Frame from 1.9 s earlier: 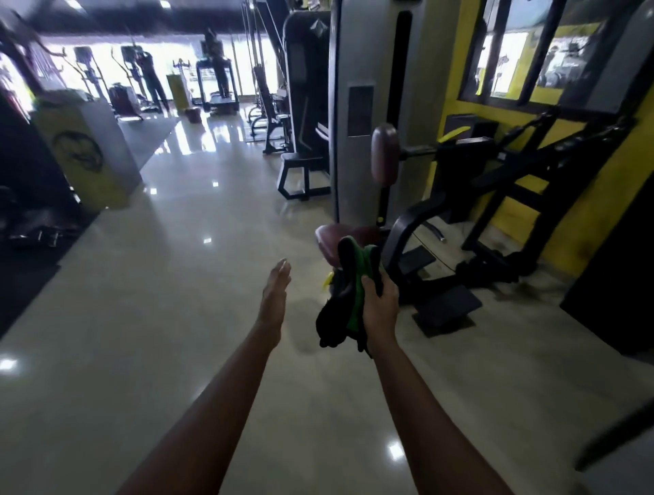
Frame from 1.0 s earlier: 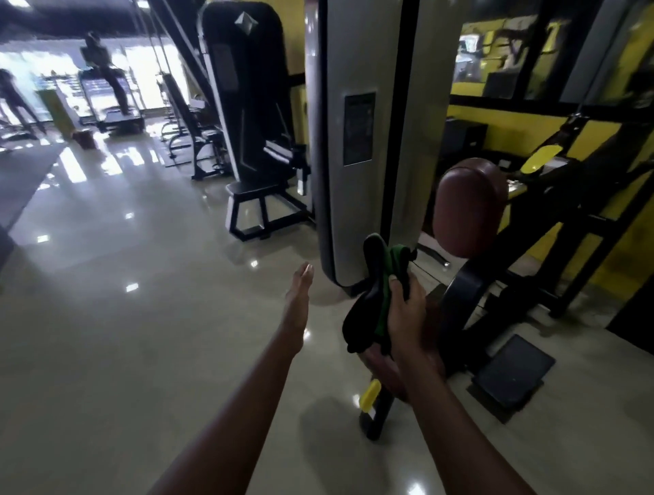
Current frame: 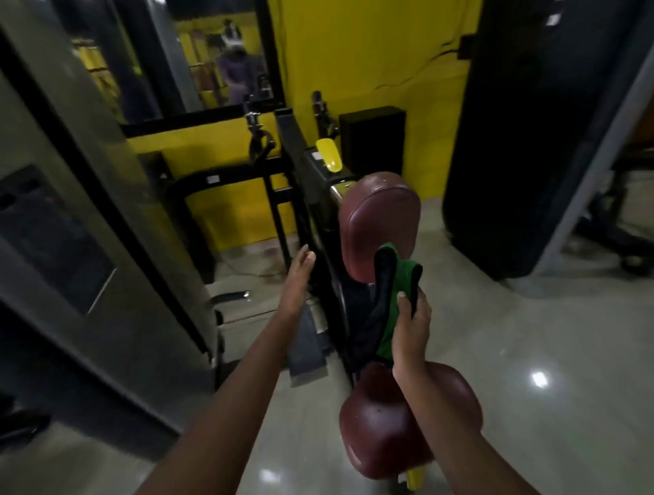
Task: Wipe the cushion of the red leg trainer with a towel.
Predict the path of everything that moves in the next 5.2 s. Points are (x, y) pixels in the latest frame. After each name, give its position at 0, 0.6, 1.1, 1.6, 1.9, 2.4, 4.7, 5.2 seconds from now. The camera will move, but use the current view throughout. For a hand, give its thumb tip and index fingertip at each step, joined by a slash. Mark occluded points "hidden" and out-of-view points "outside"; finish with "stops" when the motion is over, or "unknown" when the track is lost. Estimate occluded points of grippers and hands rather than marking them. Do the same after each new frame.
green and black towel: (387, 304) (381, 241) (421, 229) (421, 230) (417, 260) (390, 187) hidden (316, 279)
left hand: (314, 252)/(309, 242) (358, 196)/(371, 189) (354, 214)/(367, 193) (349, 231)/(364, 198) (346, 228)/(362, 195) (344, 203)/(362, 192) (324, 229)/(332, 215) (305, 248)/(310, 243)
right hand: (402, 293)/(408, 282) (381, 238)/(403, 243) (410, 225)/(430, 237) (406, 231)/(426, 237) (407, 260)/(415, 263) (371, 197)/(391, 178) unknown

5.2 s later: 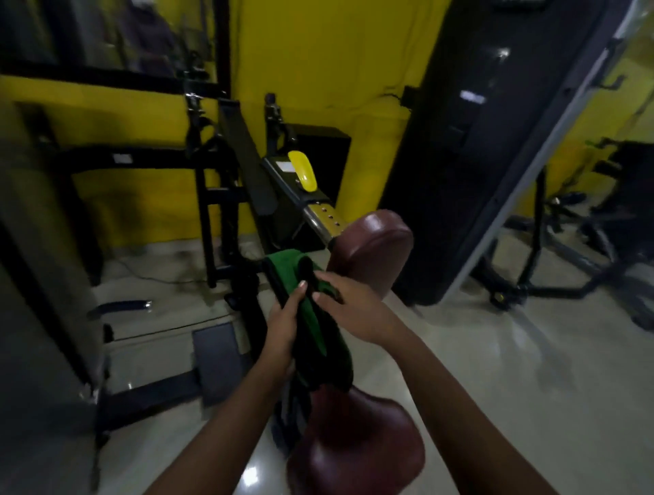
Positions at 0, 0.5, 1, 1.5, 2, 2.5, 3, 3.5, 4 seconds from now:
green and black towel: (314, 322) (333, 283) (334, 257) (333, 316) (329, 277) (329, 323) (346, 484) (323, 486) (340, 425)
left hand: (305, 285)/(309, 279) (373, 213)/(345, 222) (337, 228)/(325, 233) (309, 284)/(316, 286) (330, 236)/(313, 244) (294, 282)/(326, 286) (330, 439)/(348, 445) (272, 476)/(278, 476) (283, 457)/(282, 460)
right hand: (329, 271)/(322, 258) (372, 216)/(368, 221) (370, 221)/(364, 220) (370, 220)/(362, 217) (372, 219)/(363, 216) (359, 311)/(351, 289) (348, 451)/(353, 414) outside/(285, 481) (322, 429)/(317, 407)

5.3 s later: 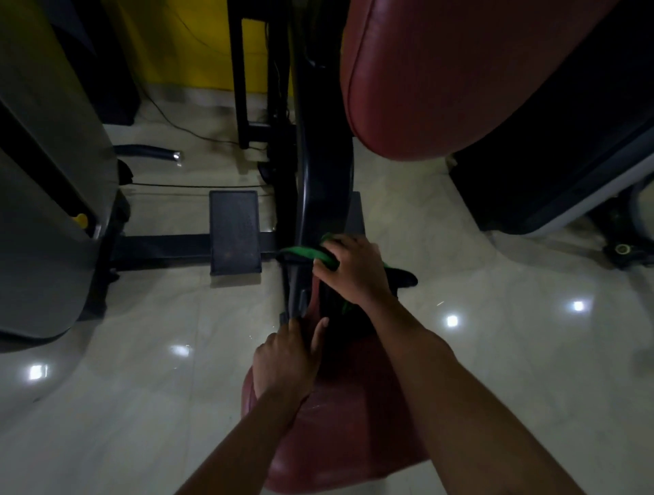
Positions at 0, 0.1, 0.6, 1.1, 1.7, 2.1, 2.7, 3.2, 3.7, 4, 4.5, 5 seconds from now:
green and black towel: (342, 281) (348, 283) (406, 342) (420, 349) (434, 428) (344, 459) (338, 461) (291, 463) (326, 341) (333, 318) (399, 355) (316, 440)
left hand: (328, 325)/(304, 332) (325, 324)/(303, 331) (326, 322)/(304, 325) (329, 323)/(307, 326) (328, 322)/(300, 324) (324, 332)/(298, 322) (324, 334)/(298, 321) (229, 347)/(240, 345) (239, 339)/(259, 354) (245, 339)/(255, 351) (252, 337)/(261, 357) (232, 401)/(233, 391)
right hand: (313, 263)/(322, 250) (335, 259)/(345, 247) (375, 300)/(391, 286) (393, 312)/(404, 310) (455, 404)/(481, 427) (359, 440)/(399, 483) (368, 451)/(401, 485) (249, 454)/(287, 417) (279, 349)/(288, 325) (290, 333)/(293, 306) (368, 347)/(385, 317) (280, 469)/(294, 414)

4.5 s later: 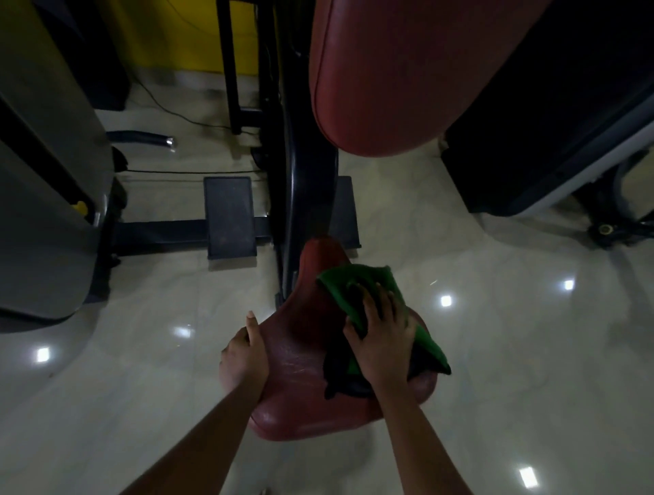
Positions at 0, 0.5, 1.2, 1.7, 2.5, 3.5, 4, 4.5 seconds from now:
green and black towel: (376, 327) (303, 397) outside hidden outside outside outside outside
left hand: (246, 313)/(255, 330) (229, 365)/(231, 359) outside unknown
right hand: (349, 320)/(365, 294) (273, 421)/(284, 376) outside unknown

